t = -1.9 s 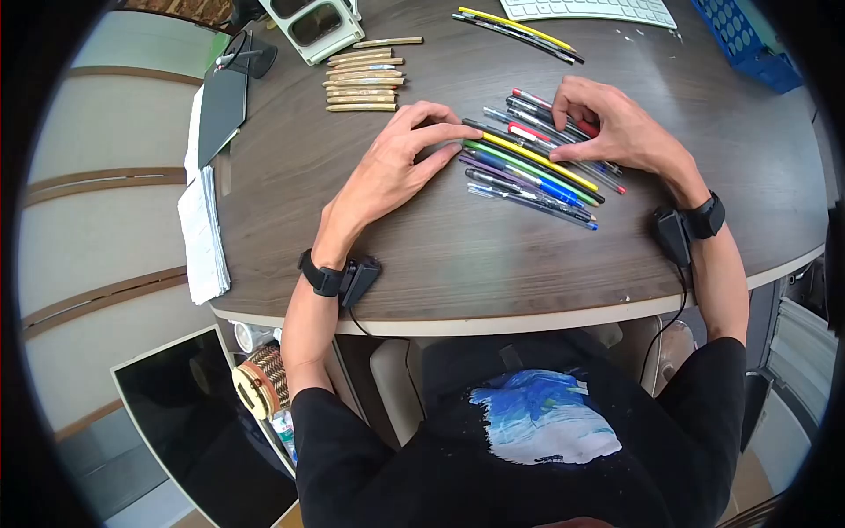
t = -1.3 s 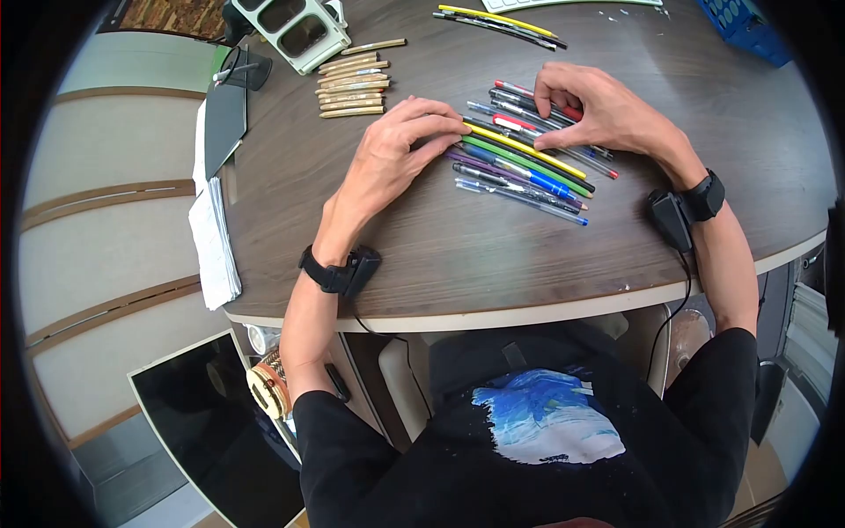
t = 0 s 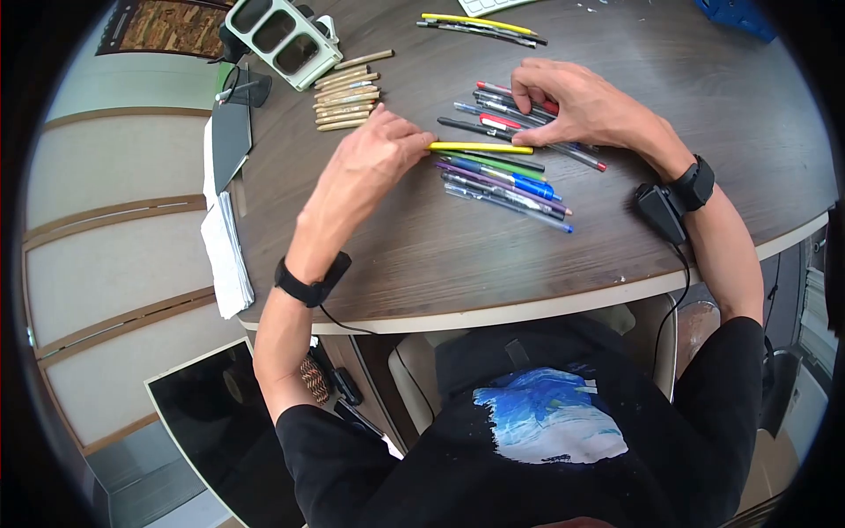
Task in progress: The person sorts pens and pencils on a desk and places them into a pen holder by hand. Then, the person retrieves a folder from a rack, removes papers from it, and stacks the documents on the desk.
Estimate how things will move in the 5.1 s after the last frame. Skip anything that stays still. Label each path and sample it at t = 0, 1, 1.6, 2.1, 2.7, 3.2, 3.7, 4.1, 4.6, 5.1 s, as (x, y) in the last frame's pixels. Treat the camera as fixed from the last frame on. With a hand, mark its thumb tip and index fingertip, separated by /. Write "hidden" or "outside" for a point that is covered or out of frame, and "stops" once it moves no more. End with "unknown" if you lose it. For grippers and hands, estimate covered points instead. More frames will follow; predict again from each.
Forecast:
bunch of yellow, green and black pencils: (483, 154) (499, 28) (485, 27) stops
purple pencil: (504, 187) (504, 187) (504, 187) (505, 186) (464, 89) (480, 107) (498, 113) (505, 55) (474, 43) (474, 43)
left hand: (417, 155)/(428, 137) (451, 32)/(452, 12) (451, 177)/(455, 155) (442, 176)/(448, 156) (390, 113)/(383, 99) (438, 65)/(443, 54) (431, 104)/(445, 91) (451, 57)/(455, 48) (400, 96)/(406, 80) (370, 149)/(366, 144)
right hand: (522, 140)/(538, 107) (528, 139)/(541, 107) (521, 141)/(541, 106) (520, 140)/(540, 106) (518, 128)/(542, 106) (513, 102)/(541, 101) (513, 79)/(541, 92) (564, 11)/(566, 32) (520, 77)/(526, 75) (516, 73)/(515, 51)

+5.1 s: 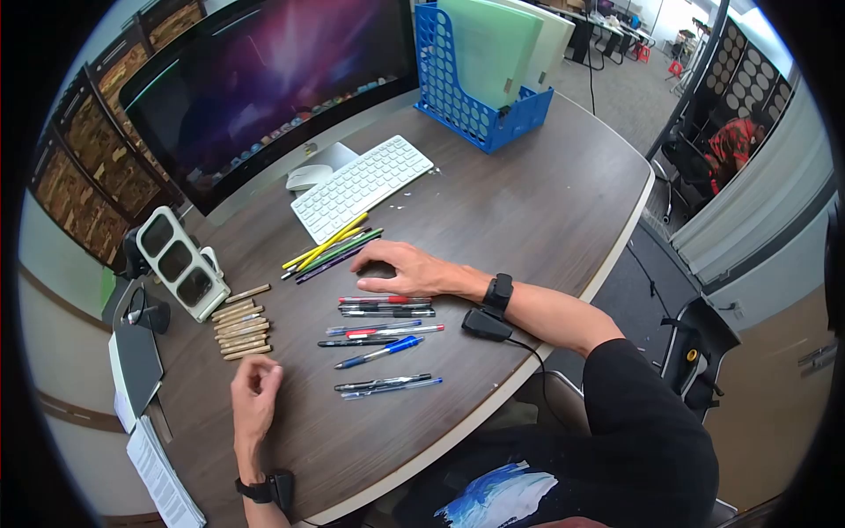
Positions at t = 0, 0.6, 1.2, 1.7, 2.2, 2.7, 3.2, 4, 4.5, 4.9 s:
bunch of ballpoint pens: (385, 338) (382, 351) (379, 360) (376, 355) (377, 352) (373, 338) (356, 310) (388, 228) (359, 267) (357, 275)
black pen: (359, 342) (356, 357) (348, 374) (346, 369) (346, 370) (348, 353) (391, 354) (397, 337) (362, 320) (361, 280)
left hand: (278, 370)/(273, 366) (285, 385)/(280, 379) (286, 384)/(286, 379) (284, 385)/(285, 380) (286, 384)/(288, 380) (285, 385)/(286, 382) (282, 382)/(282, 379) (368, 362)/(360, 340) (335, 325)/(331, 319) (338, 295)/(332, 284)
right hand: (362, 289)/(357, 270) (348, 358)/(333, 328) (383, 401)/(339, 355) (380, 404)/(337, 351) (388, 395)/(338, 341) (384, 361)/(353, 345) (358, 346)/(340, 321) (362, 261)/(365, 251) (349, 297)/(341, 286) (350, 310)/(340, 286)

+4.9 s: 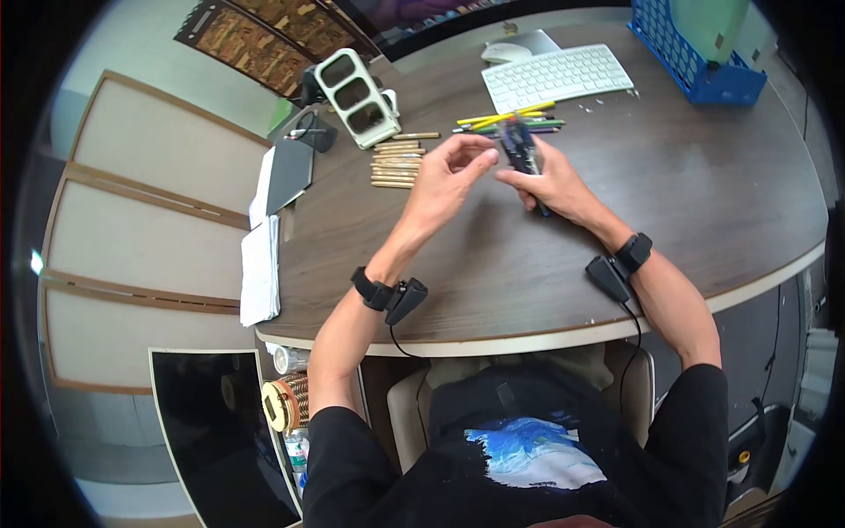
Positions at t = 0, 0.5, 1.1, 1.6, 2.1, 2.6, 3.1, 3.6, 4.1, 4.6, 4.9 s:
bunch of ballpoint pens: (522, 150) (532, 142) (547, 140) (529, 169) (529, 180) (539, 142) (415, 189) (418, 185) (419, 189) (403, 186) (403, 187)
left hand: (492, 156)/(491, 146) (472, 187)/(478, 181) (458, 198)/(467, 190) (454, 198)/(462, 190) (453, 201)/(461, 194) (456, 204)/(462, 178) (427, 191)/(445, 183) (400, 175)/(408, 175) (408, 180)/(416, 184) (394, 173)/(414, 176) (393, 173)/(419, 176)
right hand: (498, 174)/(498, 152) (510, 160)/(515, 144) (509, 159)/(522, 164) (507, 188)/(510, 170) (503, 193)/(514, 176) (514, 168)/(524, 170) (413, 224)/(422, 218) (451, 161)/(439, 191) (455, 164)/(442, 204) (416, 212)/(434, 226) (414, 225)/(431, 233)

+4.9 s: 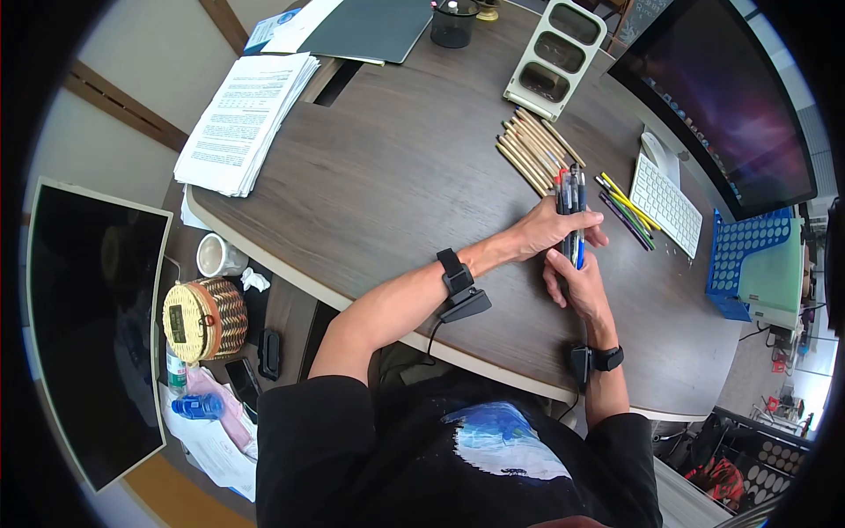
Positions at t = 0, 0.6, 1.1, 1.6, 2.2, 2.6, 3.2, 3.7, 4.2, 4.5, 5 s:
bunch of ballpoint pens: (572, 215) (573, 222) (575, 219) (573, 215) (602, 195) (566, 118) (540, 99) (546, 95) stops
left hand: (601, 216)/(594, 224) (603, 221)/(608, 217) (600, 214)/(602, 218) (605, 228)/(597, 231) (598, 206)/(602, 211) (591, 246)/(577, 250) (589, 243)/(576, 242) (591, 247)/(580, 244) (592, 245)/(579, 246) (595, 247)/(579, 250) (586, 230)/(574, 240)
right hand: (549, 252)/(550, 266) (559, 251)/(546, 260) (562, 254)/(550, 256) (557, 254)/(560, 265) (581, 231)/(576, 237) (560, 125)/(556, 138) (530, 95)/(524, 102) (552, 77)/(528, 90) (582, 88)/(547, 129) (573, 155)/(579, 151) (527, 177)/(539, 122)

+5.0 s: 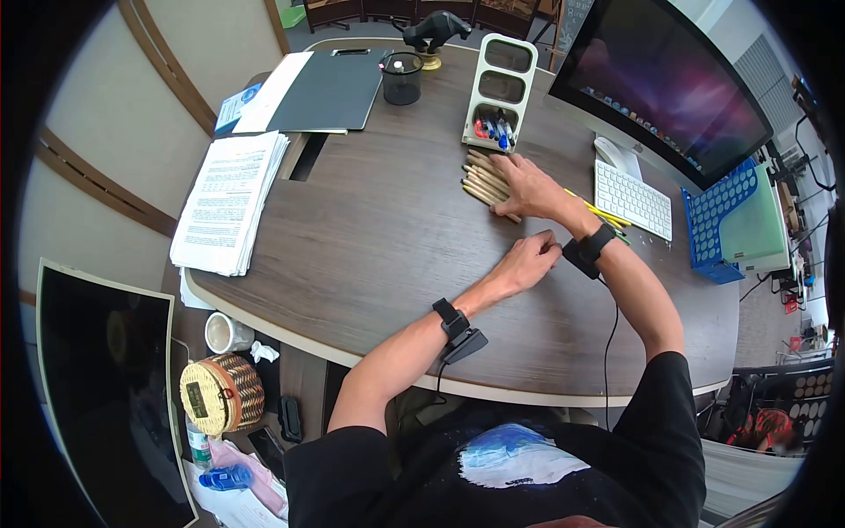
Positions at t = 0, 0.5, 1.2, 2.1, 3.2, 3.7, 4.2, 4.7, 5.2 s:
bunch of tan wooden pens: (488, 182) (483, 185) (553, 184) (566, 204) (493, 72) (492, 86) (499, 89) stops
bunch of yellow, green and black pencils: (605, 216) (605, 216) (605, 216) (605, 216) (605, 216) (605, 216) (605, 216) (591, 203) (603, 217)
purple pencil: (603, 232) (603, 232) (603, 232) (603, 232) (603, 232) (603, 232) (603, 232) (584, 215) (598, 223)
left hand: (557, 246)/(549, 259) (546, 226)/(554, 237) (559, 237)/(552, 251) (559, 240)/(552, 253) (561, 241)/(552, 258) (561, 242)/(551, 258) (561, 239)/(555, 252) (574, 238)/(583, 241) (604, 365)/(682, 381)
right hand: (495, 212)/(495, 158) (500, 220)/(494, 178) (537, 197)/(539, 188) (547, 195)/(554, 192) (462, 74)/(477, 67) (473, 92)/(484, 80) (520, 93)/(529, 74) (597, 217)/(599, 201) (600, 233)/(601, 216)

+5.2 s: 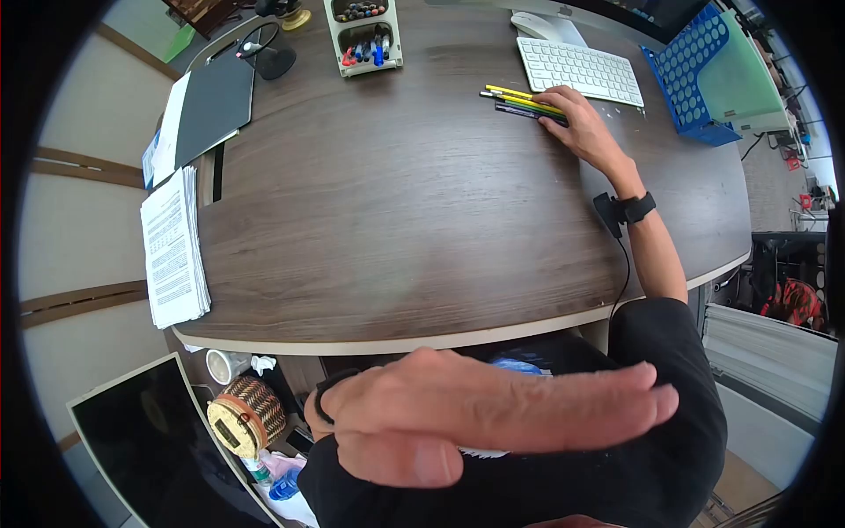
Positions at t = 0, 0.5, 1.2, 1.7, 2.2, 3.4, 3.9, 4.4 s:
bunch of yellow, green and black pencils: (526, 103) (536, 109) (532, 112) (529, 113) (526, 115) (525, 115) (519, 142) (519, 142)
purple pencil: (524, 112) (531, 116) (526, 119) (524, 119) (524, 121) (522, 121) (515, 145) (515, 145)
left hand: (376, 459)/(628, 421) (425, 521)/(616, 473) (473, 251)/(486, 212) (445, 225)/(461, 206) (441, 223)/(450, 205) (482, 466)/(508, 443) outside (488, 511)/(500, 489)
right hand: (544, 120)/(539, 100) (549, 124)/(544, 99) (546, 127)/(541, 106) (547, 128)/(541, 107) (545, 127)/(540, 106) (545, 129)/(541, 107) (531, 144)/(517, 118) (527, 213)/(497, 208)

